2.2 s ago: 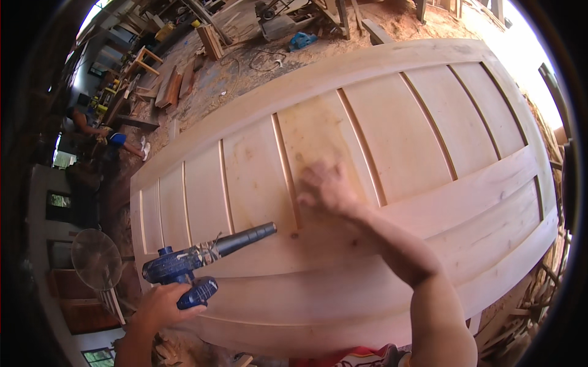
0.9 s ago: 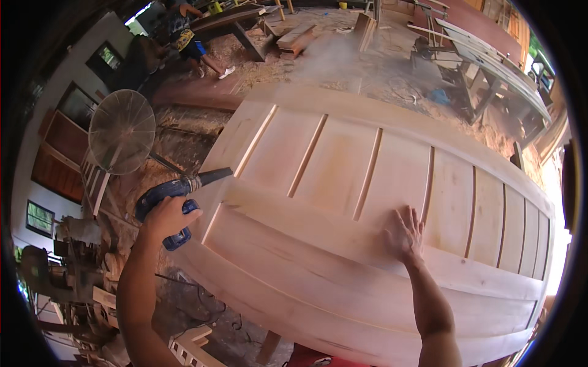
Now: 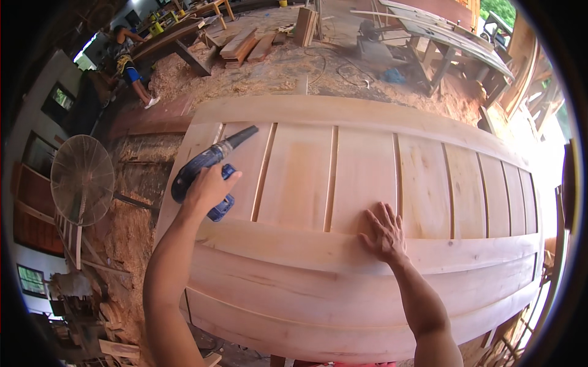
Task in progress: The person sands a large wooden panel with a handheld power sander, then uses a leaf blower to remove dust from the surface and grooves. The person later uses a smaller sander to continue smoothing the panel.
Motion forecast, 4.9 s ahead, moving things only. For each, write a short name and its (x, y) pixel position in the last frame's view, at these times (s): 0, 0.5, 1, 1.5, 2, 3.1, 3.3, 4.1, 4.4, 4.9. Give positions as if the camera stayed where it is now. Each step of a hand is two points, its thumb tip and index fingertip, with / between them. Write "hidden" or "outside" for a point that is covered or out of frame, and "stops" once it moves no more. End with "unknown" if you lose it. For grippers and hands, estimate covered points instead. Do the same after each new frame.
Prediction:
blue electric blower with black nozzle: (202, 165) (275, 174) (333, 194) (263, 336) outside outside outside outside outside (452, 363)
left hand: (237, 173)/(223, 172) (314, 203)/(294, 194) (363, 238)/(345, 224) outside/(255, 360) outside (248, 341)/(256, 341) (222, 340)/(234, 342) unknown
right hand: (362, 236)/(370, 211) (361, 234)/(368, 210) (398, 208)/(405, 197) (397, 303)/(404, 283) (409, 357)/(422, 348) outside outside outside outside outside

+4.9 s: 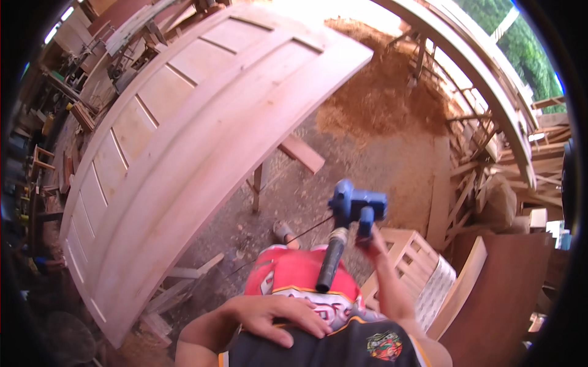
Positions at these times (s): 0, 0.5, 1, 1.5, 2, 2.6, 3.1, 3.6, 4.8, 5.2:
blue electric blower with black nozzle: (349, 209) (410, 168) (391, 150) (359, 175) (268, 269) (225, 352) outside (121, 342) (78, 318) (81, 307)
left hand: (292, 345)/(323, 333) (308, 233)/(306, 235) (347, 206)/(343, 212) (340, 221)/(337, 222) (293, 288)/(264, 299) (232, 357)/(233, 356) outside outside (80, 295)/(81, 289) (70, 278)/(72, 272)
right hand: (369, 222)/(360, 224) (422, 179)/(426, 171) (400, 164)/(396, 163) (377, 179)/(378, 183) (305, 258)/(303, 255) (235, 340)/(220, 333) outside/(174, 358) (113, 339)/(103, 324) (75, 318)/(75, 310) (75, 304)/(78, 304)

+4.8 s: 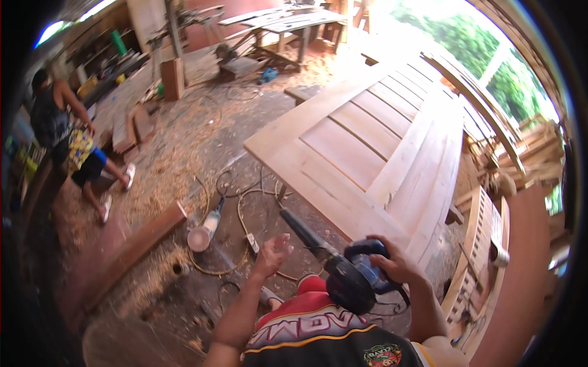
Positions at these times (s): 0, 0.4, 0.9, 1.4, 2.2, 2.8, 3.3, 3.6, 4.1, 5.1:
blue electric blower with black nozzle: (349, 275) (382, 228) (327, 180) (325, 166) (256, 88) (326, 69) (347, 60) (361, 58) (382, 56) (386, 56)
left hand: (291, 248)/(288, 240) (267, 214)/(267, 206) (275, 138)/(274, 146) (282, 143)/(284, 147) (296, 137)/(297, 142) (345, 85)/(348, 96) (309, 81)/(309, 84) (343, 75)/(343, 82) (391, 64)/(393, 72) (420, 94)/(425, 95)
right hand: (373, 259)/(372, 239) (398, 209)/(409, 203) (348, 174)/(358, 166) (344, 155)/(367, 161) (268, 85)/(286, 95) (334, 68)/(346, 69) (355, 59)/(364, 59) (368, 56)/(377, 57) (388, 56)/(394, 58) (385, 54)/(392, 58)

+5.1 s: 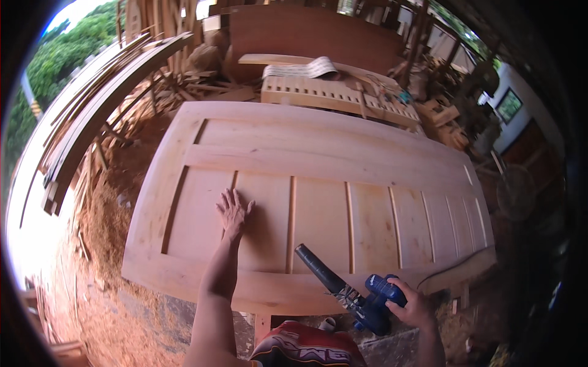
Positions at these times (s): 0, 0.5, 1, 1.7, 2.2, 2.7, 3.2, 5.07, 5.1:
blue electric blower with black nozzle: (369, 306) (456, 354) outside outside outside (484, 319) (500, 262) (481, 166) (481, 164)
left hand: (254, 204)/(234, 192) (347, 292)/(351, 273) (427, 354)/(417, 359) (504, 271)/(502, 272) (506, 255)/(504, 254) (511, 226)/(509, 224) (507, 211)/(505, 208) (464, 157)/(461, 158) (464, 156)/(461, 157)
right hand: (388, 305)/(393, 280) outside/(473, 363) outside outside outside (488, 321)/(489, 321) (505, 258)/(504, 257) (483, 162)/(482, 161) (482, 160)/(481, 159)

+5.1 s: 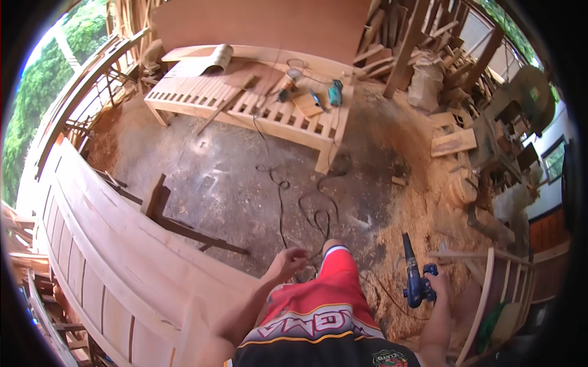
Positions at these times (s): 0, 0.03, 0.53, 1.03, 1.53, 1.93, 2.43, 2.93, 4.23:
blue electric blower with black nozzle: (416, 283) (419, 277) (387, 201) (378, 141) (375, 103) (362, 116) (332, 127) (335, 110) hidden
teal handheld power sander: (335, 93) (335, 93) (335, 93) (336, 91) (341, 97) (322, 102) (302, 197) (320, 264) outside
left hand: (310, 260)/(309, 256) (309, 255)/(308, 253) (313, 162)/(311, 169) (344, 102)/(336, 106) (339, 109)/(334, 108) (327, 120)/(322, 122) (320, 216)/(314, 225) (327, 264)/(332, 264) outside
right hand: (428, 276)/(429, 270) (428, 270)/(429, 264) (391, 210)/(395, 204) (384, 184)/(388, 178) (387, 142)/(386, 136) (371, 134)/(370, 127) (335, 117)/(334, 115) (327, 129)/(328, 125) (282, 273)/(286, 269)

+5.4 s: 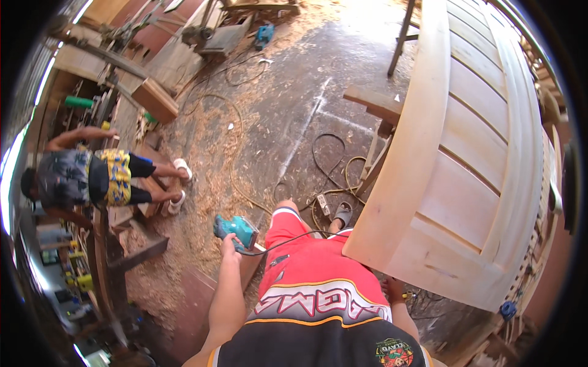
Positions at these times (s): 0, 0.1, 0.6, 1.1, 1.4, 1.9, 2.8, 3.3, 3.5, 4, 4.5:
teal handheld power sander: (235, 231) (224, 215) (234, 151) (255, 107) (236, 124) (202, 140) (276, 30) (316, 54) (325, 65) (331, 66) (333, 64)
white power strip with yellow cord: (323, 205) (323, 205) (323, 205) (323, 205) (323, 205) (323, 205) (323, 205) (323, 205) (323, 205) (323, 205) (327, 174)
left hand: (233, 232)/(233, 235) (222, 215)/(222, 218) (234, 153)/(233, 155) (248, 117)/(248, 118) (234, 130)/(233, 133) (214, 139)/(213, 140) (271, 32)/(269, 33) (309, 56)/(308, 55) (316, 65)/(315, 65) (317, 65)/(319, 64) (322, 64)/(322, 64)
right hand: (387, 276)/(386, 278) (380, 282)/(380, 282) (326, 296)/(324, 300) (301, 240)/(297, 245) (337, 195)/(333, 201) (340, 85)/(338, 86) (350, 100)/(351, 102) (328, 126)/(328, 129) (352, 109)/(354, 111) (346, 127)/(348, 129) (330, 145)/(329, 150)

